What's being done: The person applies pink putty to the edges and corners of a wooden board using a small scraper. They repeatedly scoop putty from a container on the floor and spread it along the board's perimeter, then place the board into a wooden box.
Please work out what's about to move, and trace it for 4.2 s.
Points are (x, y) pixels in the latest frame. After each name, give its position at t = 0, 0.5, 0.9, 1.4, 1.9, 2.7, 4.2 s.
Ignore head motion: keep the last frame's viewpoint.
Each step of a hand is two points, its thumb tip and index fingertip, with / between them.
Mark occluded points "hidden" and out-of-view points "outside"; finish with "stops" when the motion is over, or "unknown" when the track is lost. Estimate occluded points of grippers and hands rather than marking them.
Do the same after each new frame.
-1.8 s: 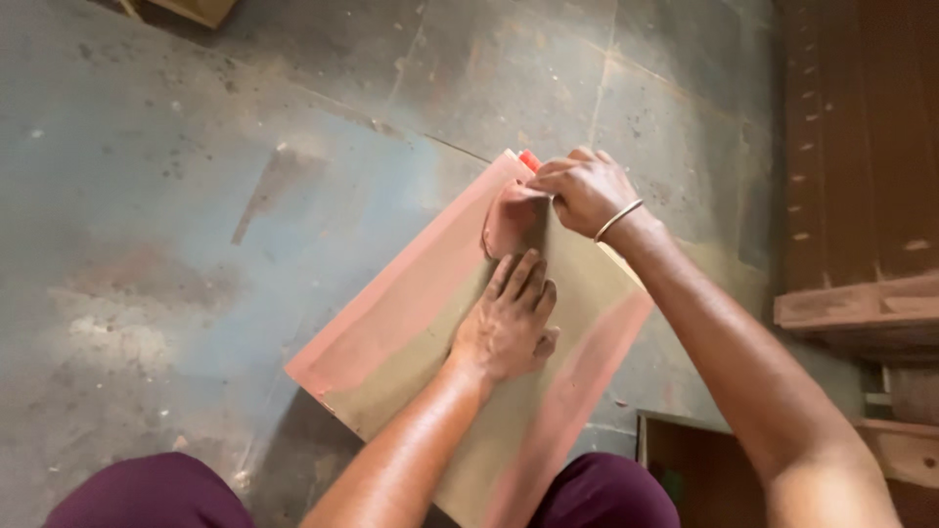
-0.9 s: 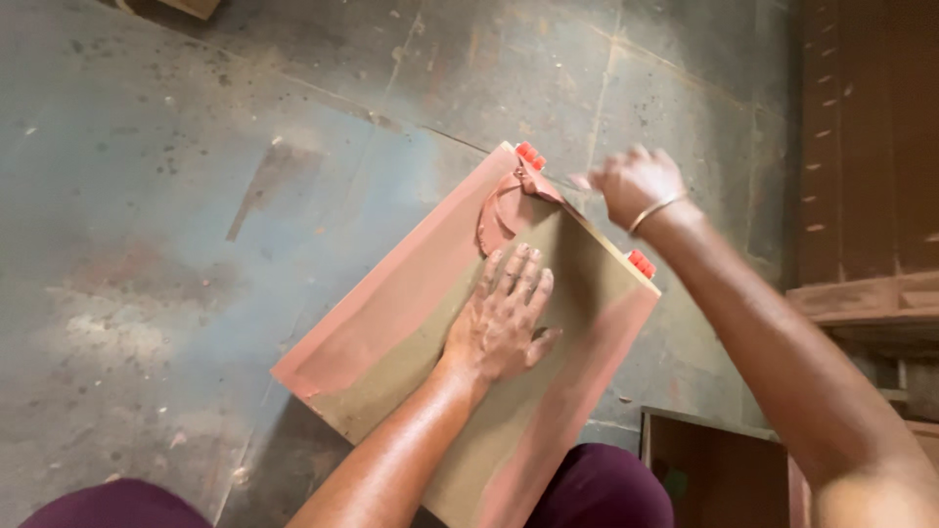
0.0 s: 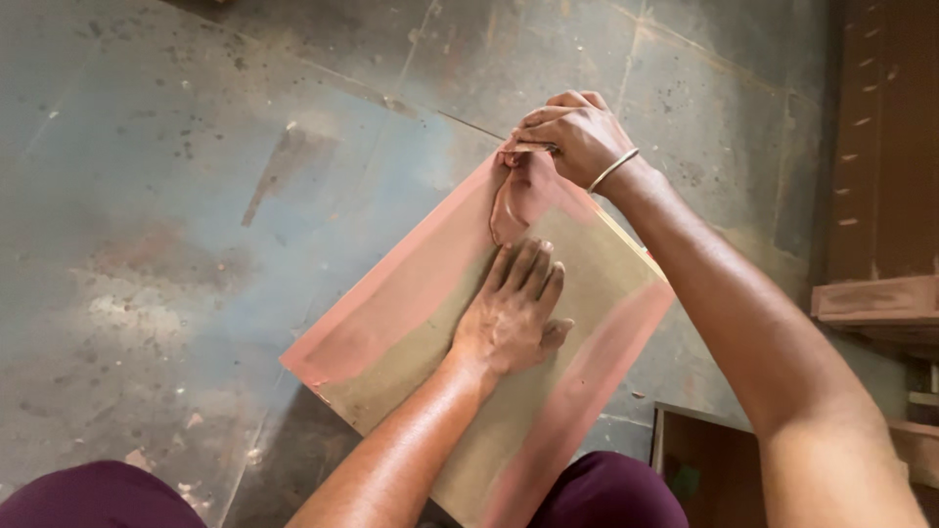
small flat putty scraper: (525, 148) (553, 178) (580, 214) (600, 212) (598, 226) (584, 193) (679, 280)
right hand: (555, 148)/(518, 136) (591, 176)/(552, 173) (621, 219)/(576, 218) (620, 223)/(596, 203) (637, 229)/(599, 228) (612, 202)/(583, 191) (703, 296)/(679, 278)

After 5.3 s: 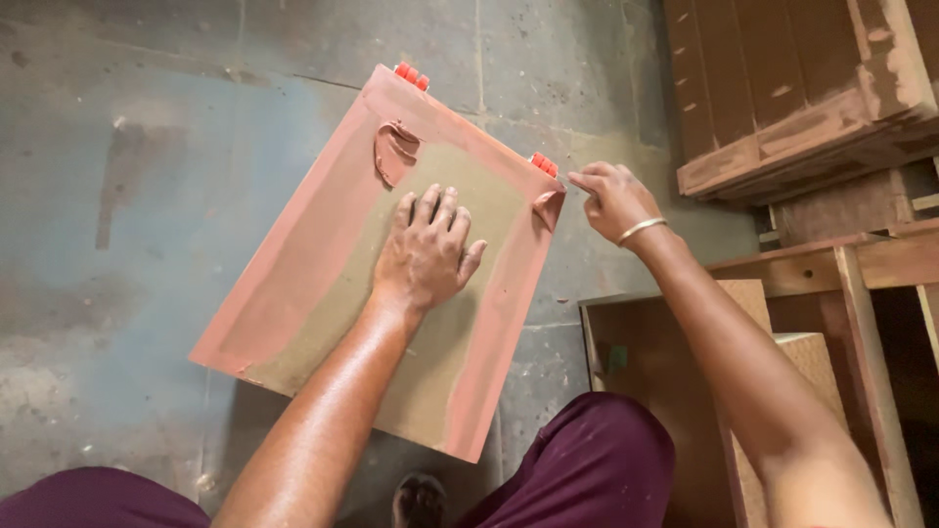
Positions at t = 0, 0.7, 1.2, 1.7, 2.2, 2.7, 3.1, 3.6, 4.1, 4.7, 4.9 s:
small flat putty scraper: (572, 183) (531, 242) (480, 228) (406, 92) (333, 282) (274, 381) (323, 195) (356, 265) (415, 242) (389, 422) (530, 378)
left hand: (479, 244)/(458, 208) (482, 242)/(457, 209) (402, 301)/(383, 256) (400, 324)/(373, 282) (185, 298)/(164, 266) (59, 283)/(109, 261) (22, 271)/(96, 241) (11, 252)/(115, 225) (167, 253)/(242, 248) (183, 257)/(274, 244) (284, 298)/(368, 286)
right hand: (594, 196)/(568, 177) (549, 251)/(522, 238) (500, 234)/(465, 220) (395, 96)/(433, 99) (370, 282)/(347, 270) (332, 395)/(277, 371) (334, 197)/(344, 192) (395, 264)/(327, 254) (429, 254)/(425, 248) (417, 437)/(366, 418) (531, 400)/(499, 366)

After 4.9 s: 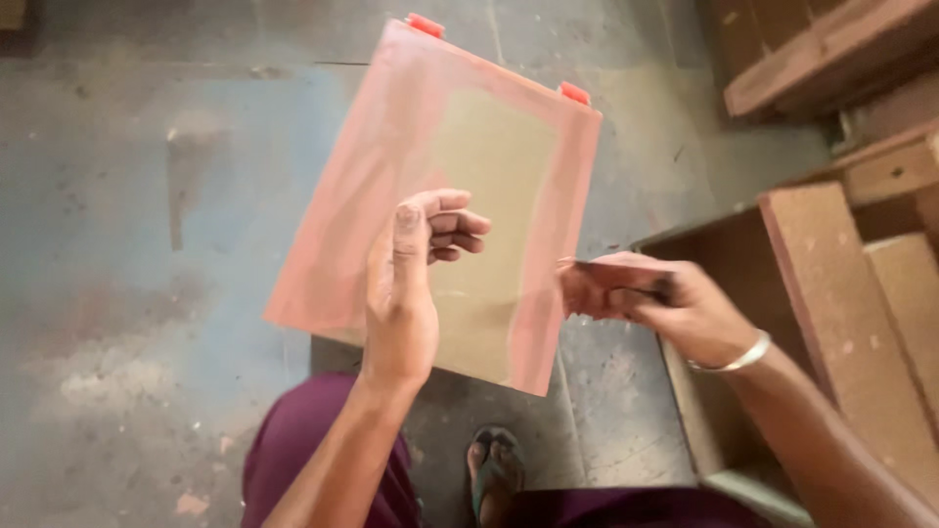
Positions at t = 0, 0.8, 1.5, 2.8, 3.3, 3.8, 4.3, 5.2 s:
small flat putty scraper: (609, 282) outside outside outside outside outside outside outside
left hand: (403, 213)/(463, 204) (867, 483)/(844, 480) (842, 474)/(820, 479) (834, 489)/(820, 498) (881, 523)/(863, 526) (862, 524)/(843, 527) outside (856, 488)/(840, 491)
right hand: (612, 301)/(578, 275) outside outside outside outside outside outside outside

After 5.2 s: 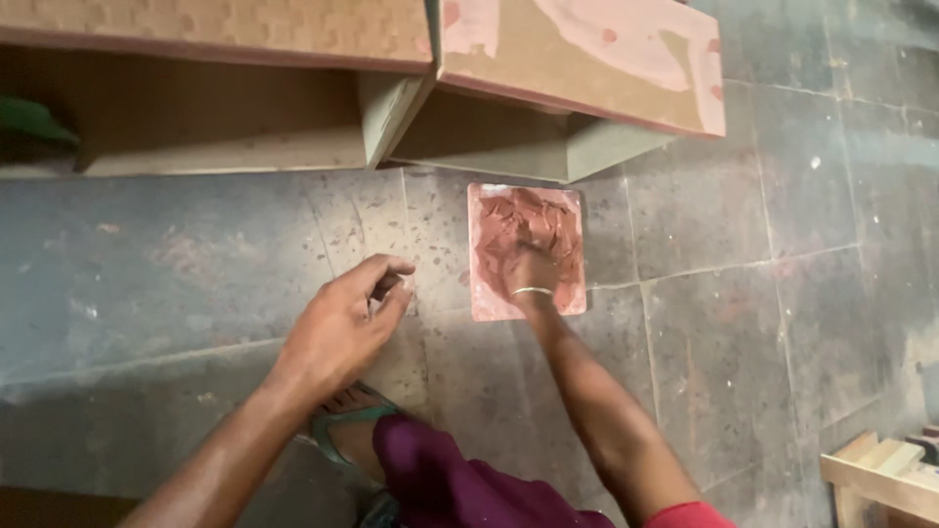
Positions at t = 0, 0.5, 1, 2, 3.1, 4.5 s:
small flat putty scraper: (521, 243) (493, 240) (538, 228) hidden hidden hidden
left hand: (407, 289)/(407, 269) (406, 285)/(406, 265) (403, 297)/(404, 275) outside outside outside
right hand: (492, 261)/(497, 264) (504, 233)/(510, 231) (526, 232)/(530, 229) unknown

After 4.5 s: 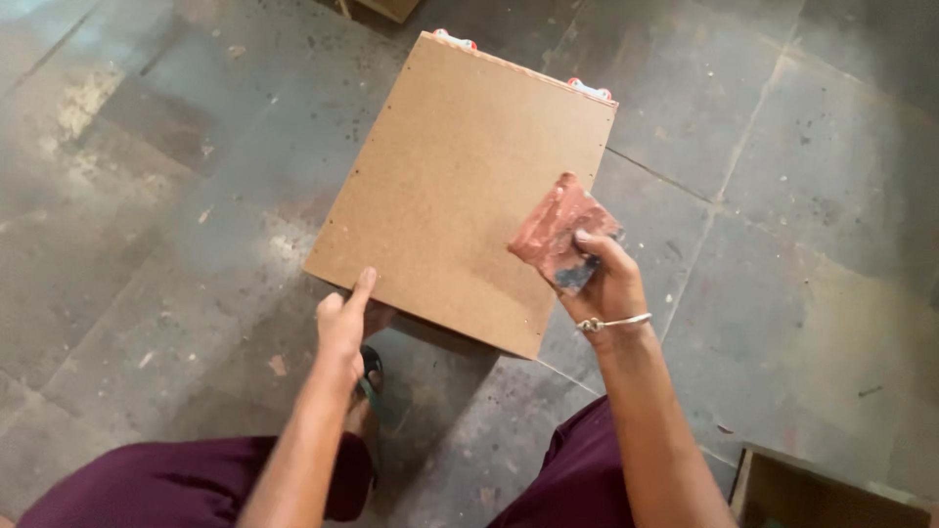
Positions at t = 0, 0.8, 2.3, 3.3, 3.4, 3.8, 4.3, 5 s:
small flat putty scraper: (563, 235) (696, 258) (606, 206) (586, 216) (598, 230) (619, 186) (602, 166) (597, 249)
left hand: (370, 279)/(374, 285) (579, 121)/(560, 70) (554, 199)/(541, 162) stops
right hand: (580, 242)/(565, 219) (721, 260)/(710, 216) (641, 213)/(619, 195) (618, 220)/(596, 212) (624, 235)/(606, 226) (642, 203)/(617, 182) (622, 176)/(597, 171) (629, 271)/(587, 249)

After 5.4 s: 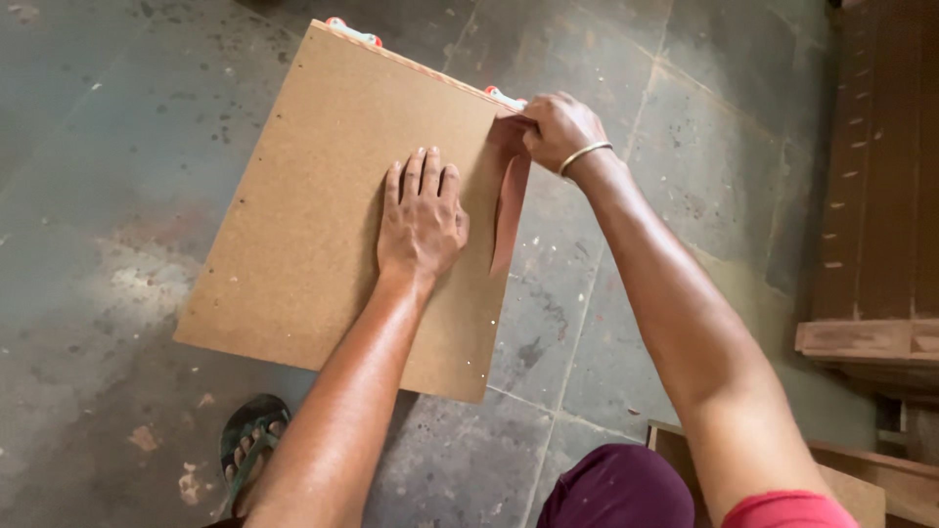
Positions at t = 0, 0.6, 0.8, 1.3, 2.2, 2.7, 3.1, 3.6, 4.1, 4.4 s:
small flat putty scraper: (514, 120) (499, 265) (489, 371) (473, 325) (506, 195) (480, 450) (558, 279) (312, 168) (331, 136) (284, 214)
left hand: (454, 205)/(444, 166) (447, 195)/(442, 163) (445, 194)/(443, 165) (444, 194)/(441, 167) (439, 188)/(442, 165) (424, 202)/(426, 176) (429, 268)/(416, 212) (458, 300)/(442, 248) (463, 328)/(460, 307) (467, 331)/(457, 321)
right hand: (531, 135)/(516, 124) (530, 276)/(482, 261) (508, 386)/(472, 376) (485, 332)/(484, 327) (523, 201)/(505, 191) (514, 468)/(482, 456) (554, 287)/(534, 253) (362, 181)/(297, 155) (367, 164)/(337, 134) (295, 220)/(275, 208)

